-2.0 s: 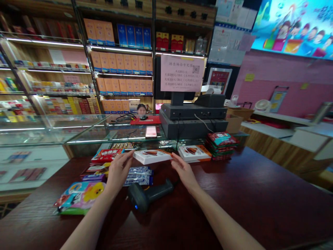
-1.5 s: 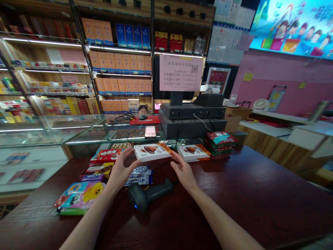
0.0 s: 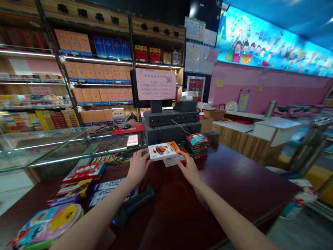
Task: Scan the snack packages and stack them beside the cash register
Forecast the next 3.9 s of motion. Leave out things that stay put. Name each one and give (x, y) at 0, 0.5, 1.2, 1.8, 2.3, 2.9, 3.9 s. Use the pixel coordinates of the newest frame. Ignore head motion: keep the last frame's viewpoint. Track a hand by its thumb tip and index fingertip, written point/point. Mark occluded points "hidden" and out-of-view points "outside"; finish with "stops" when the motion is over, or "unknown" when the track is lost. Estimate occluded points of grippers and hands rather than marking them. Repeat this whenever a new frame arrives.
white and orange snack box: (165, 151) (171, 154) (173, 154) stops
left hand: (150, 160)/(151, 153) (159, 161)/(159, 158) (161, 163)/(157, 159) (165, 165)/(164, 158) (166, 166)/(165, 158) (166, 166)/(165, 158) (141, 166)/(143, 158)
right hand: (180, 162)/(179, 152) (184, 161)/(183, 153) (178, 169)/(173, 156) (181, 168)/(178, 155) (181, 167)/(178, 155) (181, 167)/(179, 155) (163, 165)/(160, 155)

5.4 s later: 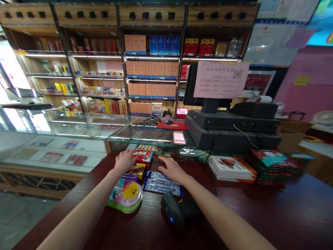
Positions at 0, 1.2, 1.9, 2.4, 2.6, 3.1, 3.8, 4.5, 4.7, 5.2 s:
red snack pack with blue ends: (142, 155) (143, 157) (174, 158) (183, 157) (182, 157) (185, 161) (185, 168) (184, 170) (182, 170) (174, 163)
left hand: (136, 157)/(136, 151) (129, 155)/(130, 149) (159, 160)/(160, 153) (166, 168)/(167, 158) (166, 167)/(167, 158) (169, 169)/(171, 163) (173, 176)/(171, 156) (170, 174)/(173, 155) (169, 174)/(172, 156) (163, 169)/(165, 153)
right hand: (160, 168)/(158, 157) (154, 168)/(152, 153) (189, 173)/(187, 157) (199, 172)/(196, 159) (200, 172)/(196, 160) (203, 170)/(199, 165) (203, 164)/(199, 163) (201, 165)/(197, 163) (201, 165)/(198, 159) (194, 212)/(184, 185)

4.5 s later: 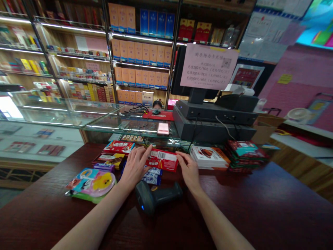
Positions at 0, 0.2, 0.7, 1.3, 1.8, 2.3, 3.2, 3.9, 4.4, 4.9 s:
red snack pack with blue ends: (162, 160) (161, 160) (153, 153) (147, 150) (147, 150) (147, 150) (147, 150) (152, 150) (158, 154) (159, 153)
dark handheld barcode scanner: (156, 197) (156, 197) (156, 197) (155, 193) (163, 170) (165, 168) (153, 189) (156, 189) stops
left hand: (148, 164)/(151, 145) (147, 164)/(150, 147) (142, 160)/(143, 143) (137, 158)/(138, 140) (136, 158)/(138, 140) (136, 158)/(138, 140) (136, 158)/(139, 140) (139, 157)/(141, 141) (143, 158)/(147, 142) (143, 158)/(147, 141)
right hand: (178, 155)/(175, 153) (179, 155)/(178, 149) (164, 200)/(159, 175) (163, 203)/(151, 181) (169, 180)/(166, 158) (170, 178)/(167, 156) (160, 200)/(152, 176) (169, 169)/(167, 155) (171, 163)/(172, 148) (171, 162)/(173, 148)

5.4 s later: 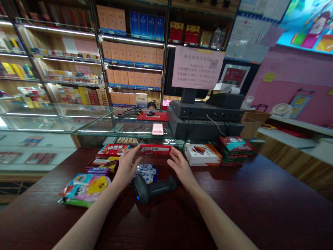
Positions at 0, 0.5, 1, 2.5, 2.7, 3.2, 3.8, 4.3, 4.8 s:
red snack pack with blue ends: (156, 149) (156, 149) (158, 146) (188, 145) (195, 147) (202, 151) (201, 150) stops
left hand: (140, 158)/(141, 145) (140, 158)/(141, 148) (141, 158)/(141, 153) (173, 162)/(176, 149) (180, 163)/(183, 150) (189, 166)/(190, 153) (192, 166)/(192, 153) (196, 166)/(195, 151) (197, 166)/(196, 151)
right hand: (168, 160)/(170, 147) (169, 159)/(172, 149) (171, 159)/(172, 153) (202, 164)/(204, 151) (208, 165)/(210, 153) (213, 168)/(214, 157) (216, 169)/(216, 155) (215, 163)/(217, 151) (212, 161)/(217, 150)

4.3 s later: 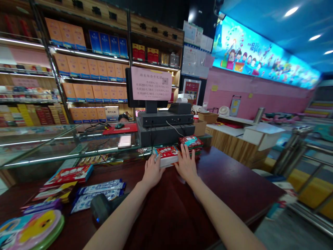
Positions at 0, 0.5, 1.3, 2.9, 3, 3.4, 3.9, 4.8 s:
red snack pack with blue ends: (69, 174) (69, 174) (69, 174) (69, 174) (69, 174) (69, 174) (73, 175) (88, 169)
left hand: (162, 169)/(160, 156) (163, 168)/(161, 155) (143, 162)/(145, 151) (53, 180)/(57, 178) unknown
right hand: (176, 162)/(177, 151) (175, 161)/(177, 150) (158, 166)/(159, 153) (88, 183)/(91, 177) (86, 183)/(89, 178) (82, 184)/(83, 178) unknown

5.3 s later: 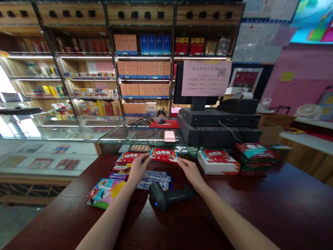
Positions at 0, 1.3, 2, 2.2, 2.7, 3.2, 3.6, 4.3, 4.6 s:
red snack pack with blue ends: (163, 155) (171, 158) (172, 157) (172, 157) (172, 157) (172, 162) (172, 165) stops
left hand: (150, 158)/(151, 154) (157, 167)/(157, 160) (156, 167)/(159, 159) (156, 166)/(159, 161) (156, 166)/(160, 160) (156, 163)/(157, 157) (156, 162)/(159, 153) (159, 168)/(161, 151) (157, 168)/(160, 152)
right hand: (177, 160)/(175, 158) (186, 167)/(184, 160) (188, 165)/(185, 159) (188, 165)/(185, 159) (188, 165)/(185, 159) (188, 163)/(185, 159) (187, 160)/(184, 158) stops

